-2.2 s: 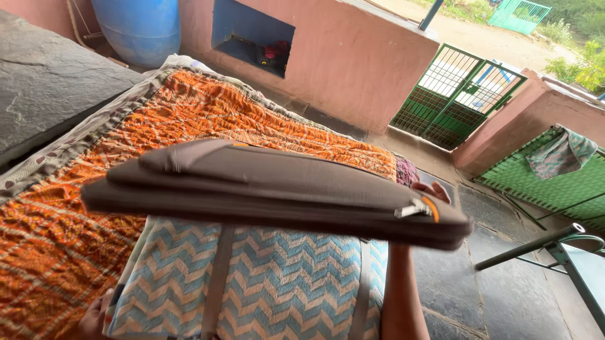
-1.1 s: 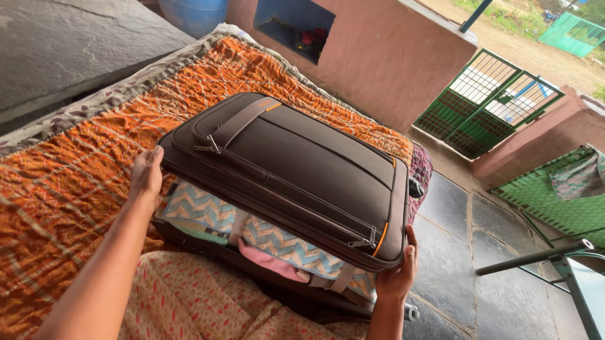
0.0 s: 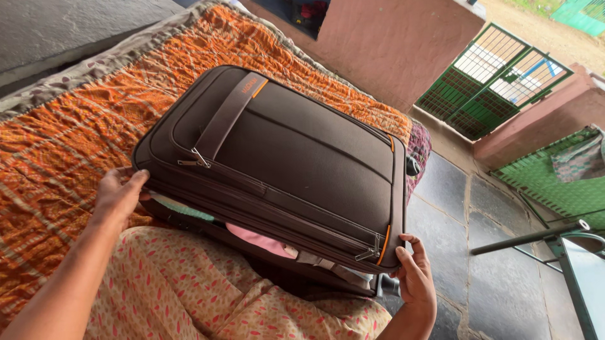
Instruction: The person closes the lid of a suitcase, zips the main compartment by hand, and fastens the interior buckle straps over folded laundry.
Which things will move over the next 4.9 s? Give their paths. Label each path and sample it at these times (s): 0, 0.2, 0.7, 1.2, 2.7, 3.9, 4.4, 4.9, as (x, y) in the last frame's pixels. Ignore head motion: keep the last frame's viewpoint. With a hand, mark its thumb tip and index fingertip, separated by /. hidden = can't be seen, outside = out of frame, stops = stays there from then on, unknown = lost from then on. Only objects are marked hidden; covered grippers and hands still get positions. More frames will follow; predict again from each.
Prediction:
brown wheeled suitcase: (279, 175) (276, 170) (277, 171) (277, 156) stops
left hand: (144, 170)/(137, 170) (148, 169)/(120, 154) (309, 143)/(300, 112) (313, 145)/(302, 110) (257, 235)/(264, 228) (250, 238)/(256, 237) (249, 233)/(257, 235) (249, 233)/(252, 233)
right hand: (400, 249)/(402, 237) (396, 248)/(400, 237) (304, 243)/(327, 213) (309, 255)/(318, 209) (254, 271)/(268, 235) (255, 279)/(267, 253) (297, 253)/(304, 242) (401, 244)/(398, 235)

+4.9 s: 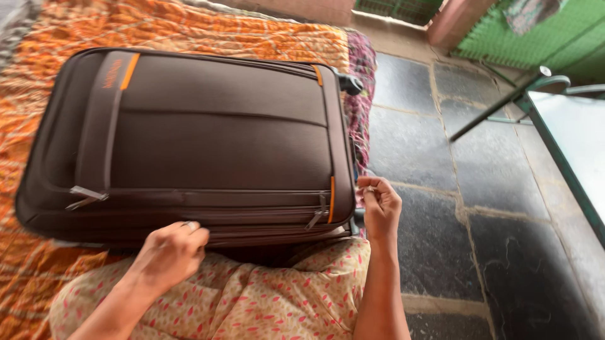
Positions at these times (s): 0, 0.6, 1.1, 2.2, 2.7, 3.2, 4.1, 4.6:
brown wheeled suitcase: (194, 149) (203, 142) (206, 148) (197, 140) (195, 139) (192, 126) (196, 138) (217, 138)
right hand: (365, 188)/(359, 180) (303, 253)/(320, 225) (291, 259)/(315, 222) (326, 77)/(315, 58) (318, 74)/(308, 65) (328, 63)/(320, 67) (326, 77)/(319, 70) (322, 77)/(318, 74)

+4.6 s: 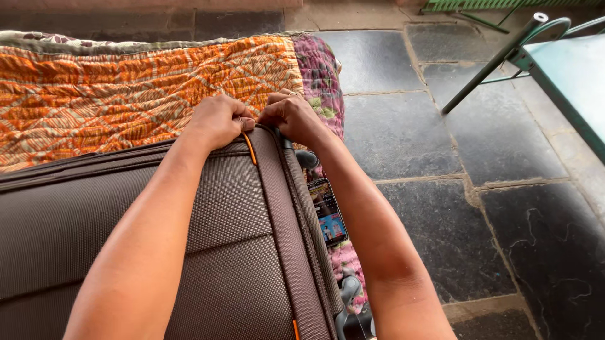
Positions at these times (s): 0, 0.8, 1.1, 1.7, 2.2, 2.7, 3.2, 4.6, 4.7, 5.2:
brown wheeled suitcase: (142, 260) (155, 257) (158, 248) (175, 246) (212, 245) (230, 243) (221, 250) (152, 329) (149, 323) (142, 320)
left hand: (253, 125)/(250, 120) (246, 119)/(241, 118) (238, 118)/(242, 113) (252, 117)/(253, 112) (296, 176)/(295, 169) (294, 173)/(295, 171) (287, 176)/(289, 172) outside outside outside
right hand: (268, 123)/(260, 121) (293, 166)/(289, 161) (287, 144)/(281, 142) (299, 165)/(293, 160) (298, 162)/(295, 157) (304, 169)/(298, 167) (346, 267)/(333, 260) outside outside outside

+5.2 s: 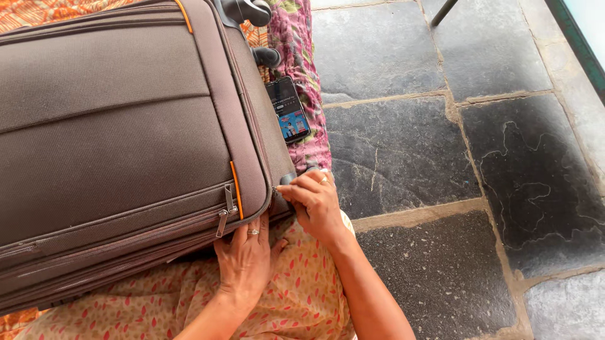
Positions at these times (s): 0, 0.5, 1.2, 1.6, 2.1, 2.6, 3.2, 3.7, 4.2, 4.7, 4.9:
brown wheeled suitcase: (104, 142) (103, 142) (100, 146) (83, 146) (79, 151) (86, 147) (95, 150) (96, 152) (99, 151) (94, 152) (85, 155)
left hand: (282, 242)/(261, 208) (249, 248)/(232, 213) (246, 191)/(250, 166) (250, 226)/(258, 180) (224, 198)/(256, 176) (251, 230)/(258, 184) (269, 211)/(269, 166) (262, 205)/(271, 169) stops
right hand: (293, 197)/(281, 188) (290, 209)/(279, 198) (287, 204)/(283, 194) (285, 217)/(271, 202) (276, 213)/(273, 202) (277, 210)/(274, 202) (285, 214)/(278, 201) (261, 243)/(260, 223) (228, 254)/(243, 231) (229, 252)/(236, 235) (237, 248)/(239, 242)

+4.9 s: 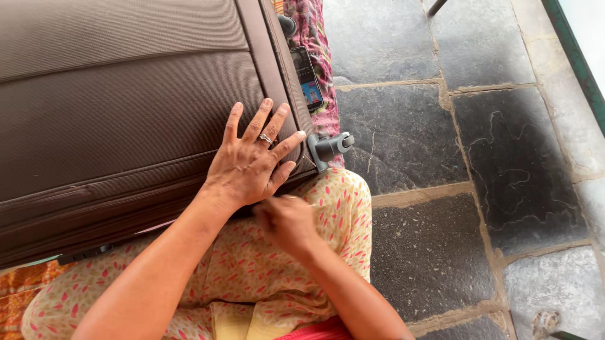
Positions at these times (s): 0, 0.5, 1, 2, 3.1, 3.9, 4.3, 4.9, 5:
brown wheeled suitcase: (123, 102) (120, 105) (118, 102) (93, 99) (101, 97) (98, 101) (100, 92) stops
left hand: (292, 164)/(303, 131) (292, 160)/(302, 133) (296, 170)/(305, 135) (255, 189)/(275, 128) (266, 183)/(285, 121) (265, 184)/(284, 122) (254, 192)/(278, 130) (230, 157)/(263, 133) (231, 163)/(266, 136)
right hand: (257, 209)/(260, 203) (310, 166)/(307, 157) (313, 181)/(306, 176) (306, 179)/(307, 177) (304, 177)/(301, 175) (299, 182)/(297, 177) (293, 179)/(294, 175) stops

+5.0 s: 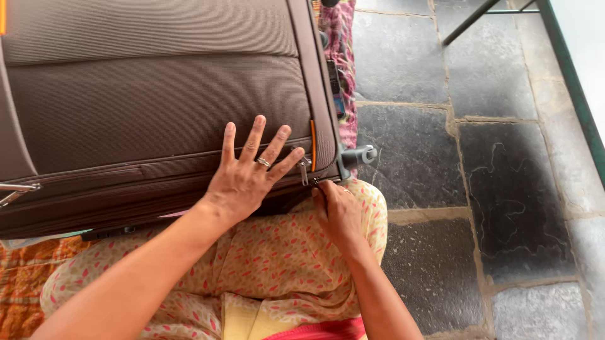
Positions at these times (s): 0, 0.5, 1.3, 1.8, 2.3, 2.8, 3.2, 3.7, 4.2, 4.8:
brown wheeled suitcase: (156, 87) (152, 92) (144, 96) (141, 95) (113, 99) (119, 105) (116, 106) (118, 114) (118, 115) (119, 111)
left hand: (265, 167)/(305, 145) (243, 200)/(265, 132) (240, 201)/(264, 135) (246, 196)/(265, 133) (233, 206)/(262, 135) (185, 180)/(232, 161) (187, 201)/(211, 167) (139, 189)/(176, 168) (160, 223)/(168, 170) (125, 136)/(91, 70)
right hand: (316, 188)/(320, 186) (311, 189)/(318, 185) (323, 189)/(324, 186) (258, 215)/(254, 211) (242, 209)/(245, 205) (240, 215)/(247, 214) (241, 216)/(245, 213) (232, 223)/(233, 219) (193, 236)/(199, 230) (173, 228)/(182, 230)

